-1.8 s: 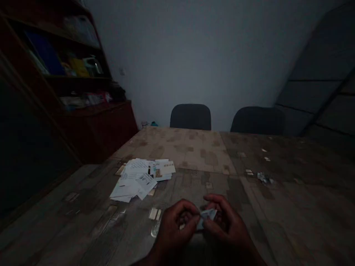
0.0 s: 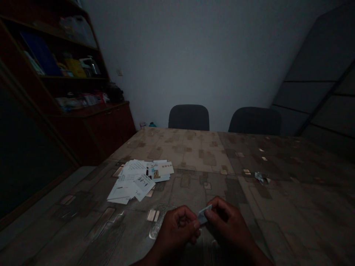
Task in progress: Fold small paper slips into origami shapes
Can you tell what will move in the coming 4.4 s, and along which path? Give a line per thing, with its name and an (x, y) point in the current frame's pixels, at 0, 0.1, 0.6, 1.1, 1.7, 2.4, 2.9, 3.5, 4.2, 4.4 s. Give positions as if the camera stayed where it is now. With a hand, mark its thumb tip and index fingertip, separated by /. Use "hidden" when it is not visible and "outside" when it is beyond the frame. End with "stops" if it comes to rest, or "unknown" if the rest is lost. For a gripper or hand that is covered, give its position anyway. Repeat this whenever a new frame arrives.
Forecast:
small folded white paper slip: (202, 216) (203, 215) (200, 209) (204, 213) (205, 212) (204, 210) (205, 211) (204, 214) (200, 218) (204, 223)
left hand: (202, 220)/(194, 227) (203, 220)/(194, 226) (189, 214)/(191, 219) (193, 218)/(197, 223) (196, 218)/(198, 216) (196, 216)/(198, 216) (194, 217)/(198, 216) (198, 216)/(195, 220) (195, 218)/(193, 220) (196, 229)/(199, 228)
right hand: (205, 209)/(208, 216) (206, 207)/(207, 216) (211, 204)/(205, 204) (208, 210)/(204, 209) (209, 207)/(205, 207) (202, 218)/(201, 199) (202, 219)/(198, 204) (205, 217)/(201, 215) (203, 216)/(205, 217) (206, 220)/(204, 219)

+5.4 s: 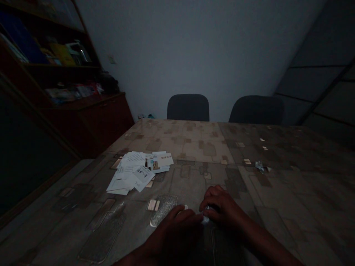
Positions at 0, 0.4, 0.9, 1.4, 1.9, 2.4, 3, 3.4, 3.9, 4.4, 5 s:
small folded white paper slip: (205, 218) (206, 216) (205, 217) (205, 215) (204, 215) (203, 217) (203, 216) (204, 219) (203, 207) (198, 204) (199, 203)
left hand: (195, 228)/(203, 229) (198, 237)/(203, 230) (199, 238)/(203, 231) (200, 237)/(202, 231) (198, 236)/(201, 232) (199, 235)/(202, 233) (199, 235)/(198, 237) (196, 232)/(199, 232) (204, 204)/(196, 209) (199, 202)/(194, 204) (200, 200)/(192, 202)
right hand: (204, 212)/(201, 213) (209, 206)/(204, 205) (208, 206)/(205, 206) (208, 201)/(206, 202) (210, 202)/(205, 199) (208, 206)/(204, 200) (207, 197)/(206, 204) (207, 210)/(206, 208) (210, 192)/(210, 201) (198, 212)/(206, 220) (202, 198)/(205, 210)

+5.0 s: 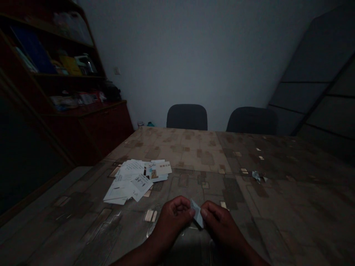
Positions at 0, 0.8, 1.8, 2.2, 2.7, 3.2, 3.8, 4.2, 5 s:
small folded white paper slip: (197, 214) (197, 215) (200, 219) (201, 218) (205, 222) stops
left hand: (199, 210)/(190, 212) (197, 211)/(190, 208) (201, 216)/(193, 214) (195, 216)/(194, 212) (190, 224)/(198, 228) (192, 229)/(193, 234) (193, 233)/(200, 228) (193, 236)/(201, 227) (194, 234)/(204, 224)
right hand: (200, 208)/(203, 222) (206, 215)/(201, 220) (201, 216)/(205, 220) (205, 216)/(206, 219) (211, 218)/(210, 220) (210, 218)/(209, 219) (210, 218)/(209, 219) (211, 217)/(209, 217) (212, 219)/(208, 215)

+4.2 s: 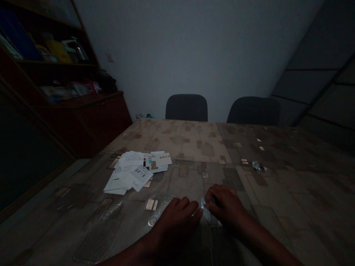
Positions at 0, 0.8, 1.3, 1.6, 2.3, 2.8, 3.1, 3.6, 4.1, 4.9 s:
small folded white paper slip: (205, 211) (205, 211) (202, 210) (200, 210) (196, 213) (196, 212) (196, 212) (196, 212) (196, 204) (197, 213)
left hand: (192, 222)/(201, 214) (194, 221)/(203, 212) (191, 218)/(201, 214) (195, 215)/(194, 215) (195, 213)/(187, 221) (194, 213)/(186, 219) (195, 212)/(186, 220) (192, 213)/(188, 220) (191, 206)/(189, 215) (188, 206)/(188, 208)
right hand: (211, 205)/(209, 205) (211, 206)/(207, 203) (207, 208)/(205, 207) (202, 208)/(204, 208) (199, 210)/(201, 218) (201, 212)/(201, 214) (199, 208)/(202, 215) (200, 210)/(200, 214) (204, 200)/(204, 208) (201, 211)/(200, 209)

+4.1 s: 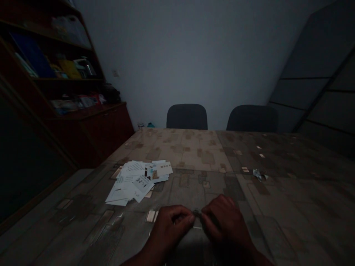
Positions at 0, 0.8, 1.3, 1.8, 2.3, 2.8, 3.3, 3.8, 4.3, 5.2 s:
small folded white paper slip: (197, 215) (198, 225) (203, 229) (202, 226) (200, 222) (199, 221) (198, 220) (198, 221) (199, 221) (198, 219)
left hand: (192, 217)/(191, 227) (189, 217)/(189, 219) (199, 226)/(196, 227) (195, 224)/(194, 233) (193, 224)/(195, 227) (193, 221)/(194, 225) (190, 223)/(191, 225) (193, 230)/(193, 235) (195, 231)/(198, 229) (196, 232)/(199, 228)
right hand: (205, 211)/(205, 219) (203, 222)/(201, 220) (205, 219)/(201, 222) (213, 226)/(202, 225) (206, 222)/(204, 225) (204, 219)/(204, 222) stops

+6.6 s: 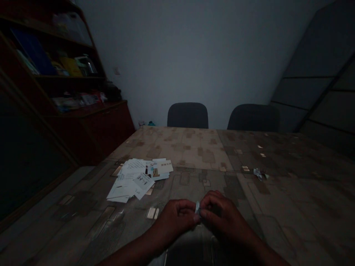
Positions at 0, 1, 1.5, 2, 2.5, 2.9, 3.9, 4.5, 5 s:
small folded white paper slip: (197, 209) (197, 223) (197, 225) (198, 221) (197, 219) (197, 217) (199, 226) (196, 215) (196, 212)
left hand: (203, 218)/(198, 214) (193, 218)/(191, 225) (191, 223)/(192, 230) (197, 226)/(194, 228) (196, 224)/(190, 227) (197, 221)/(189, 225) (199, 230)/(191, 235) (198, 220)/(192, 226) (194, 217)/(191, 220)
right hand: (203, 211)/(202, 215) (199, 218)/(200, 221) (198, 221)/(199, 224) (201, 216)/(202, 219) (199, 212)/(199, 218) (199, 222)/(203, 227) (197, 214)/(201, 222) (198, 217)/(203, 223) (198, 214)/(203, 221)

